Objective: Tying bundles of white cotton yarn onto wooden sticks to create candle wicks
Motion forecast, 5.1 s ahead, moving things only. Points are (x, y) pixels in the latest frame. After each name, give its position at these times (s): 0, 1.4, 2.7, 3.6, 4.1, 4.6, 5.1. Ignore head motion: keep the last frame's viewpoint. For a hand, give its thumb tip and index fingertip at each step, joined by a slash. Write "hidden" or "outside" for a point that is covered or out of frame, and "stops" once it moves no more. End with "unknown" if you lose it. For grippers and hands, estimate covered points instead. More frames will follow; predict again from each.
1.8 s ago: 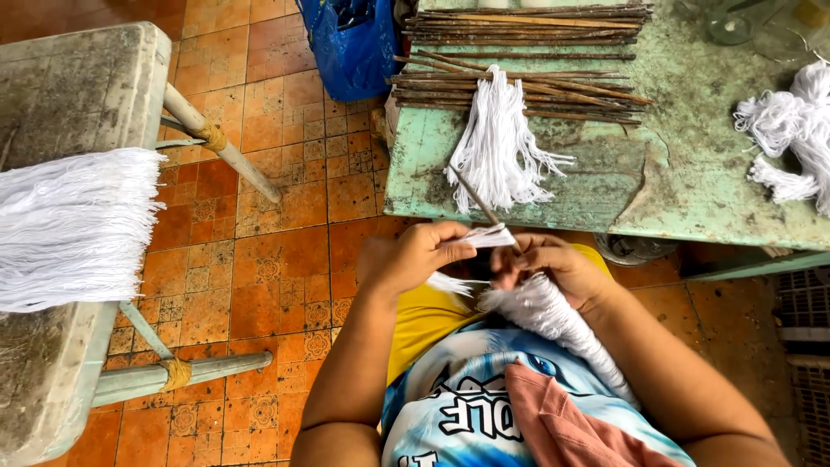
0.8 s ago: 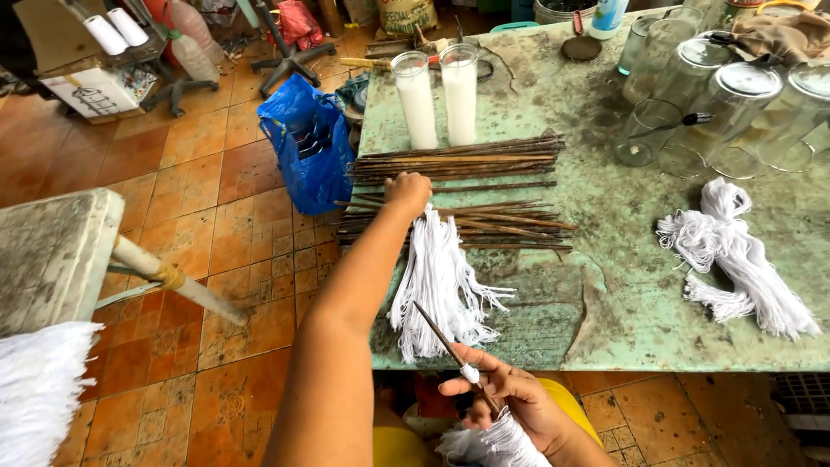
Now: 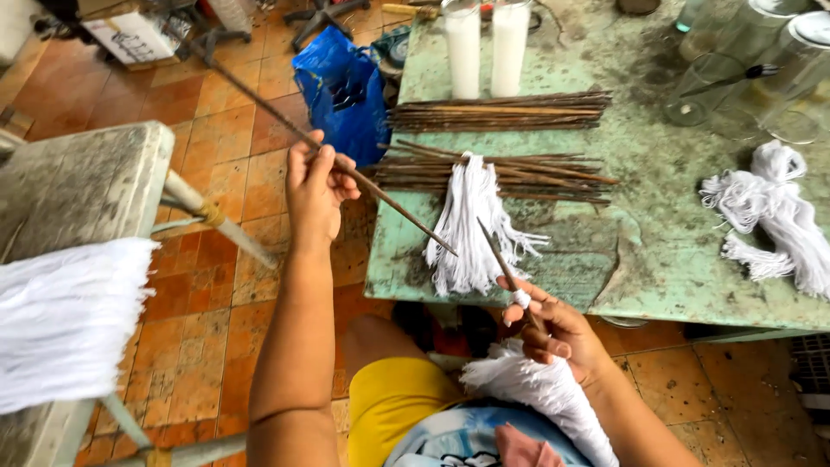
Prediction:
thin brown wooden stick: (324, 152) (503, 314) (465, 166) hidden hidden hidden hidden
small bundle of white yarn: (520, 300) (518, 318) (459, 223) hidden hidden hidden hidden
left hand: (327, 151)/(322, 139) (485, 314)/(478, 344) (443, 171)/(451, 163) (520, 343)/(525, 334) (521, 362)/(519, 350) (517, 346)/(514, 330) (508, 325)/(507, 331)
right hand: (533, 309)/(503, 282) (538, 306)/(505, 282) (594, 306)/(581, 290) (547, 315)/(537, 319) (539, 330)/(530, 335) (534, 329)/(525, 330) (540, 334)/(527, 316)

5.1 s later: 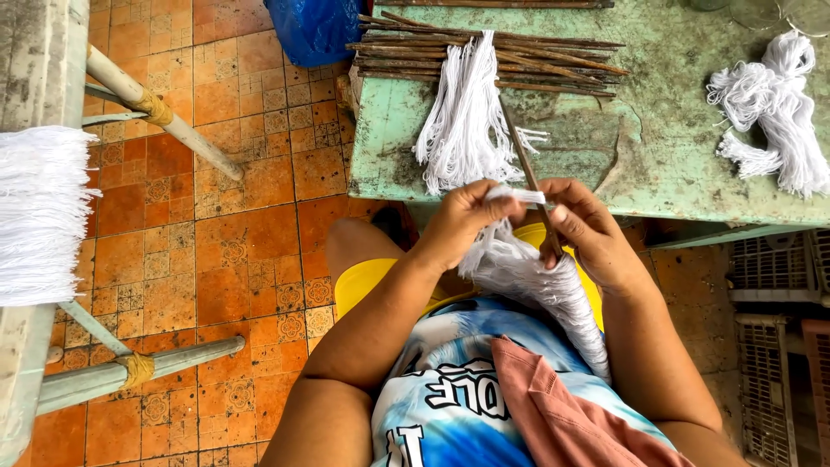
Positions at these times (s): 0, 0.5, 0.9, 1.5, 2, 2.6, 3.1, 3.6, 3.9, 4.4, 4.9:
loose white yarn strands: hidden hidden hidden hidden hidden hidden (369, 198) (279, 226) (469, 211) (467, 216) (169, 300)
left hand: (522, 204)/(518, 212) (396, 247)/(393, 247) (511, 202)/(512, 206) (502, 206)/(502, 202) (497, 214)/(500, 206) (489, 193)/(491, 186) (301, 174)/(308, 167) (332, 194)/(332, 197) (493, 220)/(489, 209) (479, 221)/(476, 219) (110, 294)/(102, 295)
right hand: (553, 214)/(538, 198) (517, 241)/(510, 230) (530, 227)/(531, 224) (522, 219)/(527, 224) (528, 214)/(526, 211) (542, 197)/(522, 208) (533, 197)/(509, 207) (506, 220)/(490, 218) (515, 226)/(500, 221) (524, 232)/(509, 217) (547, 214)/(532, 189)

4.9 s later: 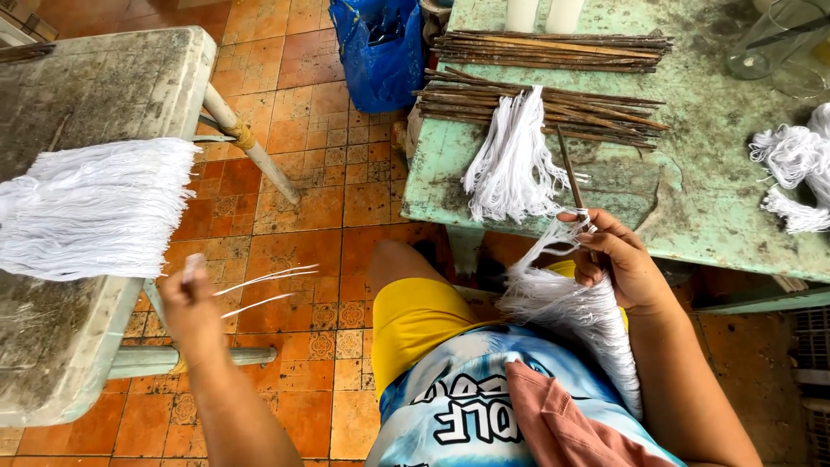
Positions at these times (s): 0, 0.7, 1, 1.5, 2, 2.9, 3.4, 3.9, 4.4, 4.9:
loose white yarn strands: (240, 285) (499, 255) (522, 247) (534, 244) (536, 246) (494, 247) hidden hidden hidden hidden
left hand: (197, 272)/(191, 272) (518, 248)/(517, 244) (533, 246)/(534, 240) (527, 242)/(534, 256) (533, 248)/(538, 249) (494, 191)/(498, 195) (520, 207)/(521, 219) (531, 260)/(530, 256) (433, 273)/(440, 282) (495, 265)/(530, 241)
right hand: (583, 242)/(570, 219) (567, 249)/(550, 237) (552, 246)/(549, 249) (547, 249)/(547, 248) (549, 250)/(548, 248) (542, 261)/(539, 255) (545, 265)/(540, 258) (536, 261)/(534, 221) (561, 239)/(551, 200) (505, 284)/(491, 235)

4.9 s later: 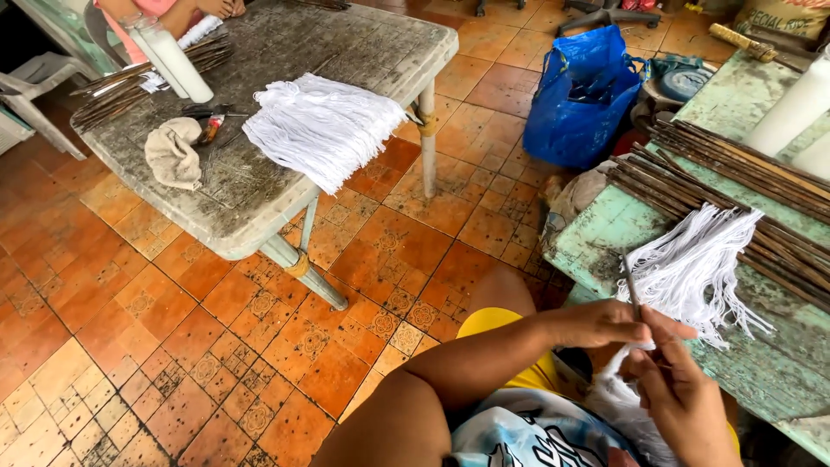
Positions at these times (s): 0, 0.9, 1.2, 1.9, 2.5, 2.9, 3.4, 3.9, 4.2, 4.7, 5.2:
left hand: (646, 336)/(688, 338) (657, 345)/(662, 353) (662, 349)/(664, 352) (669, 336)/(671, 337) (672, 342)/(669, 342) (659, 326)/(656, 325) (666, 351)/(655, 350) (669, 350)/(663, 355) (659, 327)/(663, 338) (663, 329)/(660, 343) (663, 338)/(665, 341)
right hand: (639, 360)/(648, 309) (695, 349)/(687, 365) (698, 347)/(690, 368) (701, 353)/(698, 356) (689, 347)/(687, 356) (678, 348)/(697, 367) (678, 350)/(677, 363) (692, 347)/(695, 367) (690, 347)/(681, 357) (688, 349)/(686, 358) (689, 352)/(680, 352)

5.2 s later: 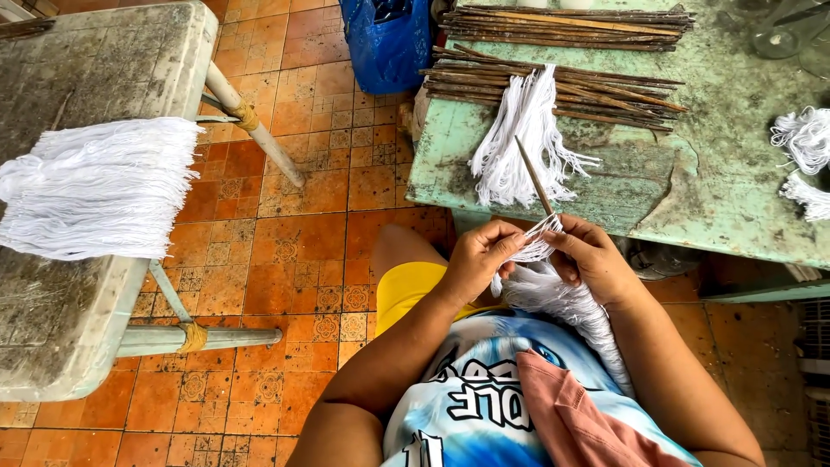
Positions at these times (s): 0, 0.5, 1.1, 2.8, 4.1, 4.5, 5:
left hand: (521, 236)/(525, 236) (518, 233)/(526, 238) (515, 223)/(519, 215) (522, 399)/(580, 364) outside/(587, 454) (524, 194)/(526, 208) (544, 212)/(547, 220)
right hand: (546, 234)/(541, 237) (541, 237)/(541, 239) (554, 222)/(549, 233) (582, 220)/(566, 224) (574, 217)/(559, 224) (568, 230)/(558, 237) (574, 224)/(571, 230)

